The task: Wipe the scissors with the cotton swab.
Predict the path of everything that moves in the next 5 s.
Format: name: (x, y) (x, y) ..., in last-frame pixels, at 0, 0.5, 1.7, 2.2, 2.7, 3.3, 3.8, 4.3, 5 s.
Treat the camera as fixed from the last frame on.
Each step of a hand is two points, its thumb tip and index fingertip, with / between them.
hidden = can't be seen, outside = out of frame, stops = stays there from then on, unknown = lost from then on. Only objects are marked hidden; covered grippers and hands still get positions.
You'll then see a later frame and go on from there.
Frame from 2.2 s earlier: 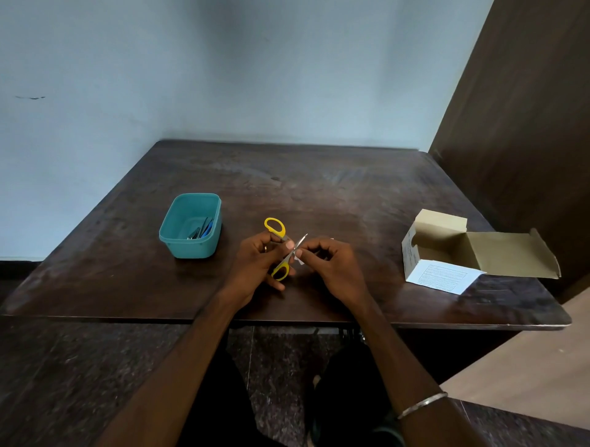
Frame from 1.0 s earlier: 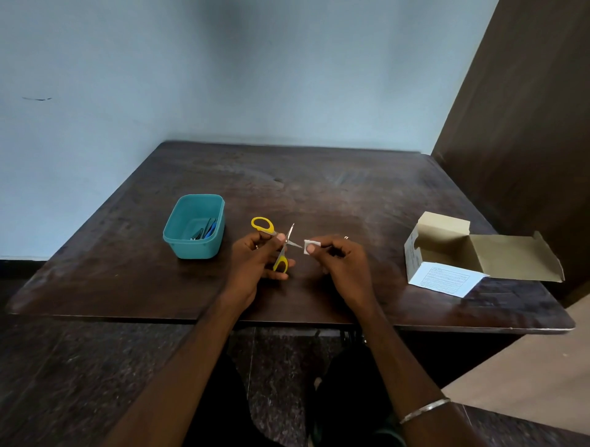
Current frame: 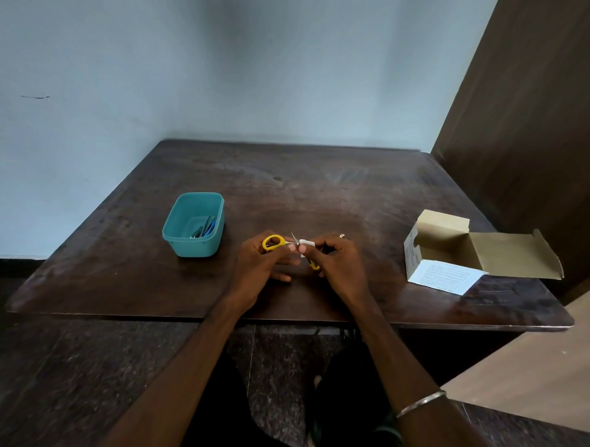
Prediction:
yellow-handled scissors: (293, 246) (293, 246) (288, 254) (288, 255) (288, 259) (287, 258) (287, 258) (291, 258) (305, 267)
white square cotton swab: (306, 245) (304, 249) (306, 246) (296, 259) (300, 268) (300, 268) (299, 268) (304, 266) (304, 253)
left hand: (294, 245)/(293, 242) (292, 246)/(293, 243) (286, 244)/(287, 238) (289, 245)/(291, 238) (288, 246)/(288, 246) (287, 246)/(285, 244) (281, 244)/(283, 236) (283, 243)/(286, 248) (296, 253)/(302, 250)
right hand: (301, 245)/(305, 249) (300, 249)/(307, 252) (307, 246)/(302, 239) (298, 255)/(299, 257) (300, 263)/(299, 264) (300, 264)/(300, 266) (299, 264)/(299, 267) (305, 261)/(303, 264) (304, 247)/(302, 251)

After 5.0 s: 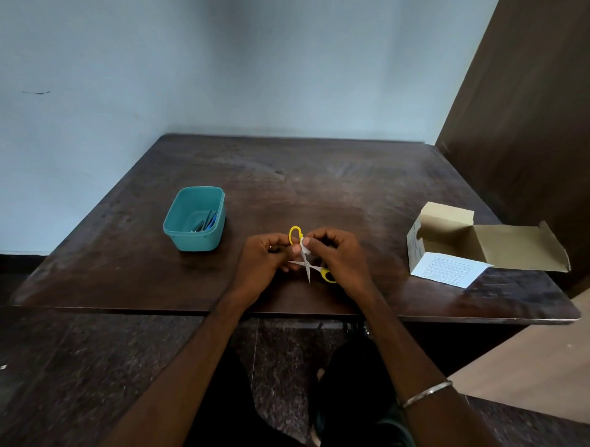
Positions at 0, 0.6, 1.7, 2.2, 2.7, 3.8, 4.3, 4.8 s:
yellow-handled scissors: (306, 261) (306, 262) (302, 256) (302, 254) (284, 263) (289, 265) (284, 260) (280, 241)
white square cotton swab: (305, 246) (305, 248) (300, 253) (302, 251) (316, 236) (299, 243) (301, 246) (308, 251)
left hand: (297, 247)/(303, 244) (298, 245)/(305, 239) (293, 236)/(296, 236) (291, 236)/(294, 237) (293, 236)/(291, 235) (298, 250)/(283, 217) (288, 248)/(286, 225) (261, 213)/(282, 239)
right hand: (305, 241)/(303, 244) (306, 242)/(302, 246) (299, 252)/(309, 241) (301, 248)/(310, 234) (315, 238)/(318, 228) (305, 252)/(298, 240) (300, 248)/(301, 245) (302, 246)/(306, 255)

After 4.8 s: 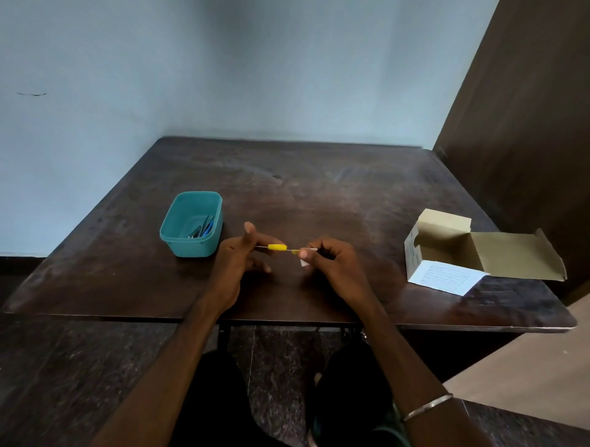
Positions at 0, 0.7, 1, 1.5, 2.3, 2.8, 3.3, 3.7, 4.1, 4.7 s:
yellow-handled scissors: (277, 248) (292, 229) (300, 221) (286, 209) (291, 218) (290, 220) (290, 220) (289, 229) (298, 235) (300, 242)
white square cotton swab: (305, 258) (326, 228) (326, 210) (329, 203) (313, 207) (318, 201) (321, 200) (289, 223) (293, 211) (300, 209)
left hand: (259, 221)/(279, 246) (297, 236)/(296, 241) (302, 221)/(304, 230) (290, 211)/(294, 218) (294, 218)/(293, 226) (293, 222)/(293, 228) (293, 221)/(294, 232) (299, 233)/(298, 241) (308, 238)/(300, 251) (306, 246)/(301, 258)
right hand: (300, 253)/(303, 262) (329, 219)/(312, 230) (330, 205)/(319, 212) (326, 206)/(325, 206) (310, 212)/(324, 215) (317, 203)/(331, 211) (322, 203)/(332, 205) (290, 222)/(296, 217) (292, 212)/(307, 217) (297, 209)/(308, 211)

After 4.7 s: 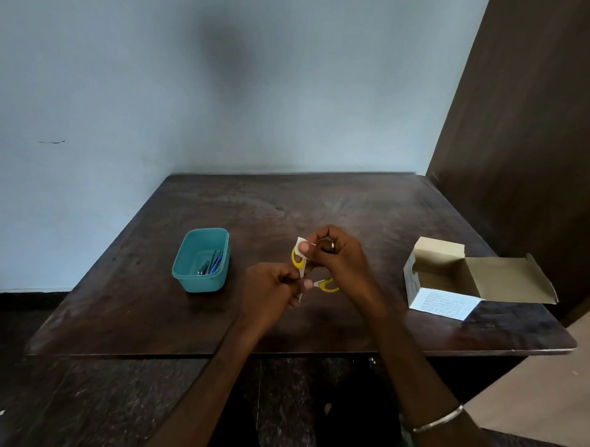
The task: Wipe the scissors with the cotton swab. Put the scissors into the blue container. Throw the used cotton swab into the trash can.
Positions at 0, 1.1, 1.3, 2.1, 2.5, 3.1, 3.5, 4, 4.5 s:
yellow-handled scissors: (304, 277) (302, 268) (301, 264) (302, 266) (269, 247) (211, 248) (217, 259) (218, 262) hidden
white square cotton swab: (302, 246) (317, 248) (324, 242) (307, 248) (316, 237) (309, 245) (315, 248) (374, 249) (572, 350)
left hand: (310, 280)/(306, 292) (311, 282)/(321, 283) (302, 267)/(320, 273) (298, 266)/(302, 265) (268, 248)/(271, 251) (208, 251)/(206, 251) (208, 248)/(202, 246) (332, 227)/(317, 228) (583, 370)/(561, 357)
right hand: (300, 246)/(310, 248) (314, 249)/(315, 239) (321, 248)/(320, 239) (307, 247)/(307, 236) (316, 235)/(317, 231) (309, 243)/(309, 240) (315, 246)/(316, 243) (374, 248)/(374, 244) (574, 351)/(569, 343)

